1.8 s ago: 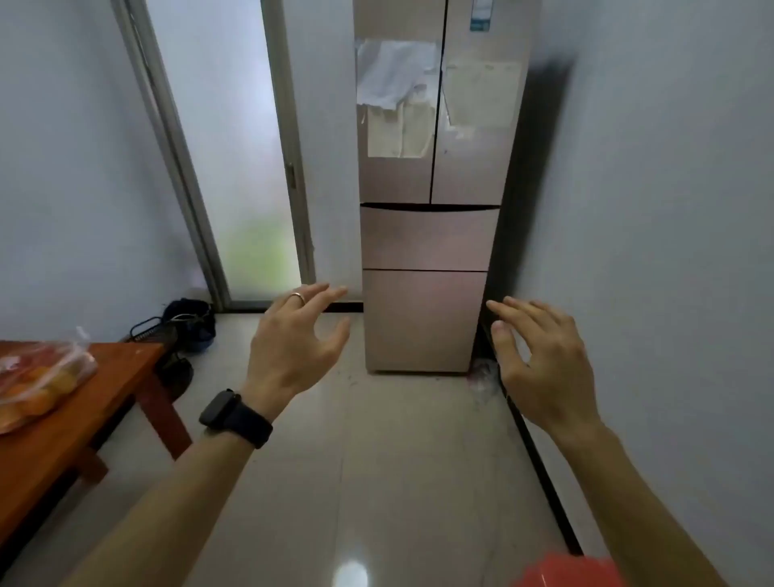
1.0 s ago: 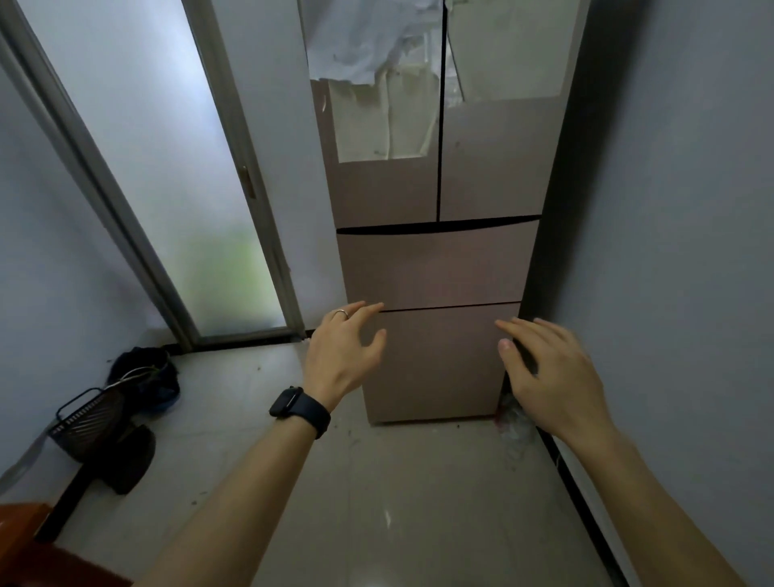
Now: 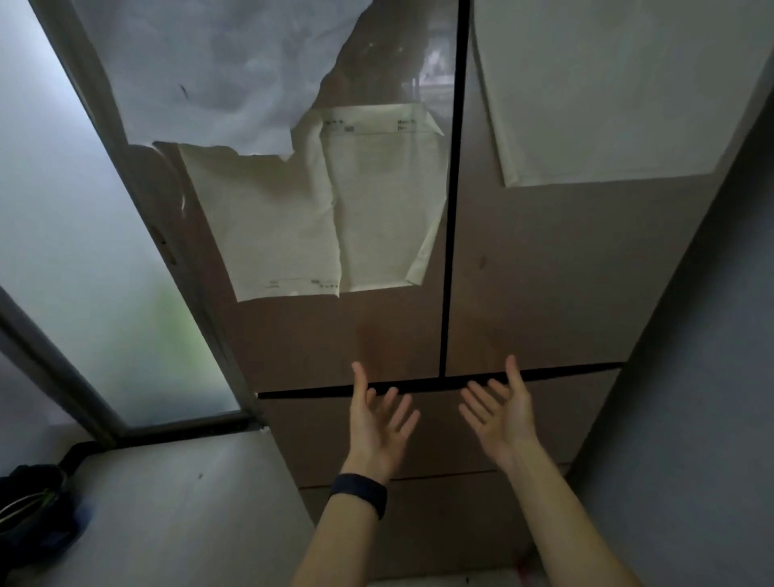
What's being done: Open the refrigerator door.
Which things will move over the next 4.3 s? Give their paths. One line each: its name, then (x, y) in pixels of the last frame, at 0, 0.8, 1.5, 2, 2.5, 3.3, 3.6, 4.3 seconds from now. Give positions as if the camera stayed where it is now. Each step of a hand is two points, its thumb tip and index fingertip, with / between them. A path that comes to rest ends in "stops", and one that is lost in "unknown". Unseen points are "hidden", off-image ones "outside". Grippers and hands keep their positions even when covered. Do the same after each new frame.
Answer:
refrigerator door with torn papers: (308, 200) (308, 200) (311, 279) (307, 282) (335, 244) stops
refrigerator door with one paper sheet: (574, 188) (574, 188) (604, 257) (671, 294) outside outside outside outside
left hand: (365, 364)/(379, 385) (362, 349)/(383, 365) (353, 401)/(372, 413) (382, 485)/(398, 477) (618, 353)/(552, 306) outside outside outside
right hand: (501, 356)/(481, 378) (506, 325)/(480, 345) (564, 370)/(518, 389) (653, 429)/(611, 439) (653, 488)/outside outside outside outside

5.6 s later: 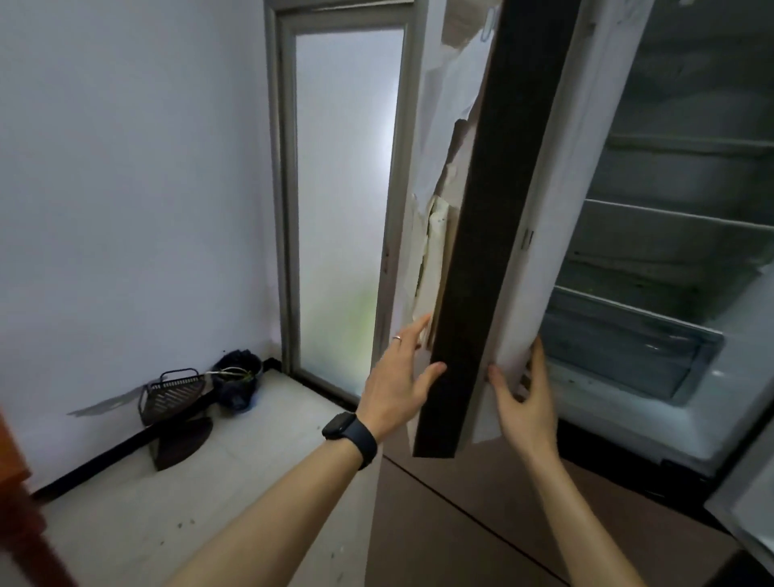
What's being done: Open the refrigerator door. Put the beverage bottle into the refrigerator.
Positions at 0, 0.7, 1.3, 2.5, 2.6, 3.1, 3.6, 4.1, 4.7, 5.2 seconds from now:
refrigerator door with torn papers: (508, 212) (377, 227) (365, 227) (358, 246) stops
left hand: (446, 364)/(428, 310) (357, 313)/(311, 259) (298, 285)/(281, 254) (110, 524)/(120, 482) (14, 576)/(29, 526) outside unknown
right hand: (490, 363)/(537, 333) (365, 392)/(383, 357) (333, 366)/(338, 343) (213, 509)/(222, 475) (135, 547)/(151, 506) outside outside outside outside outside

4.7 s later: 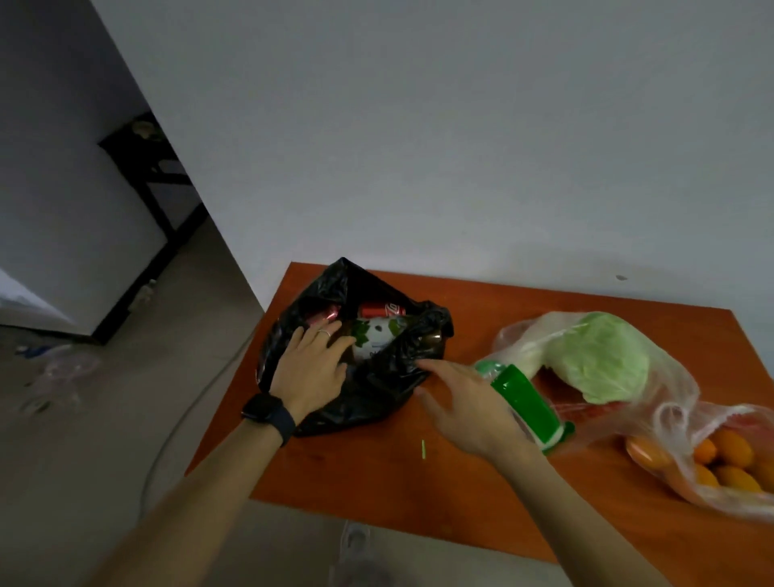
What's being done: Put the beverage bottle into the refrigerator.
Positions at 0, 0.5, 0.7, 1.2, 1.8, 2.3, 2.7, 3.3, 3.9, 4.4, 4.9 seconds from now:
orange juice bottle: (375, 336) (375, 336) (375, 336) (353, 337) (360, 296) (388, 310) (417, 314) (620, 396) hidden hidden hidden
left hand: (343, 368)/(350, 341) (322, 346)/(332, 317) (318, 354)/(332, 311) (304, 353)/(325, 306) (350, 274)/(349, 254) (382, 242)/(391, 244) (385, 333)/(393, 283) (540, 429)/(589, 327) unknown
right hand: (417, 385)/(417, 355) (354, 330)/(366, 299) (358, 345)/(355, 310) (351, 354)/(351, 313) (342, 312)/(374, 275) (369, 303)/(405, 275) (413, 291)/(454, 288) (650, 399)/(734, 412) unknown

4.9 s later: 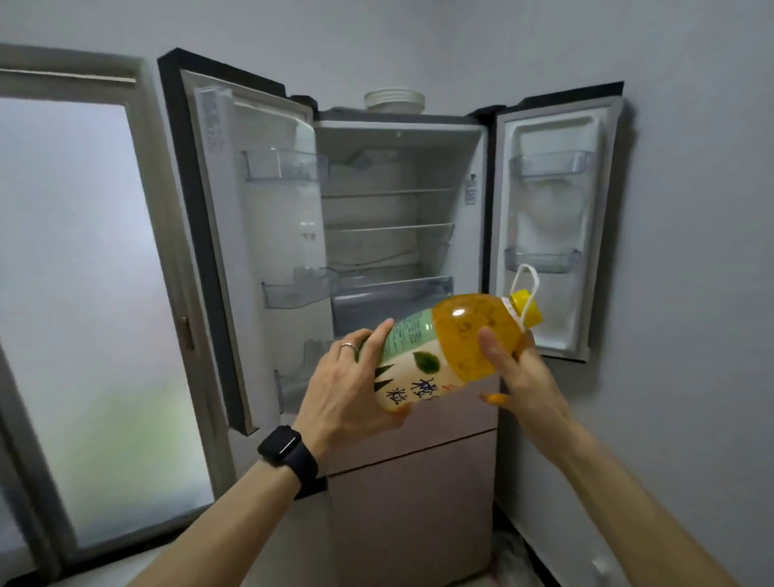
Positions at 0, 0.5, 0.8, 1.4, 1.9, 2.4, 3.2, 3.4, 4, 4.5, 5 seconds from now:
orange juice bottle: (429, 351) (448, 285) (449, 259) (452, 223) (448, 212) (438, 209) (431, 209) (429, 209) stops
left hand: (406, 413)/(386, 320) (435, 310)/(434, 257) (433, 274)/(443, 229) (436, 234)/(449, 200) (444, 226)/(442, 193) (446, 204)/(444, 193) (443, 208)/(438, 195) (440, 209)/(436, 196) (434, 204)/(432, 199) (438, 220)/(439, 210) (412, 337)/(406, 323)
right hand: (481, 327)/(482, 307) (517, 246)/(502, 258) (492, 246)/(499, 249) (469, 224)/(482, 219) (461, 205)/(467, 204) (451, 214)/(449, 217) (441, 214)/(438, 220) (437, 219)/(437, 224) (440, 215)/(440, 223) (453, 235)/(450, 225) (449, 327)/(440, 321)

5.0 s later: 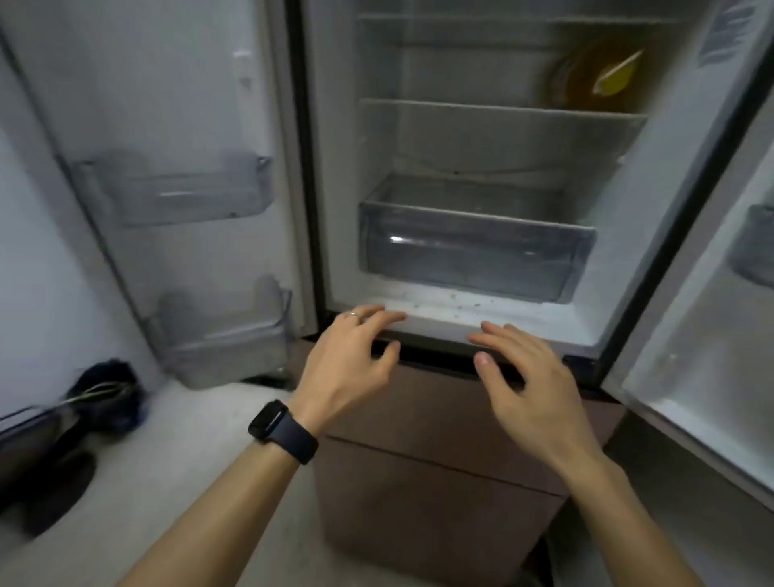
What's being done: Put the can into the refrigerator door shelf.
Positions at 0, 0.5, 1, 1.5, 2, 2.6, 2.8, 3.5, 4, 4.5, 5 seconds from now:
left hand: (397, 341)/(404, 309) outside unknown
right hand: (476, 357)/(464, 335) outside unknown

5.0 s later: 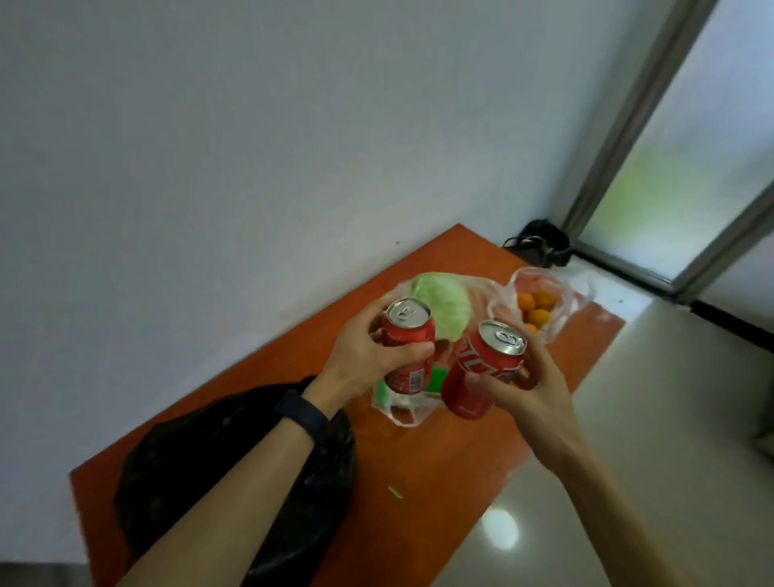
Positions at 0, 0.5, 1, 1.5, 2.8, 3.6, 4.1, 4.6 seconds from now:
red cola can: (408, 346) outside outside outside outside outside outside outside
red cola can: (483, 369) outside hidden outside outside outside outside outside
left hand: (432, 351)/(411, 306) outside outside outside outside outside outside outside
right hand: (470, 383)/(492, 325) outside unknown

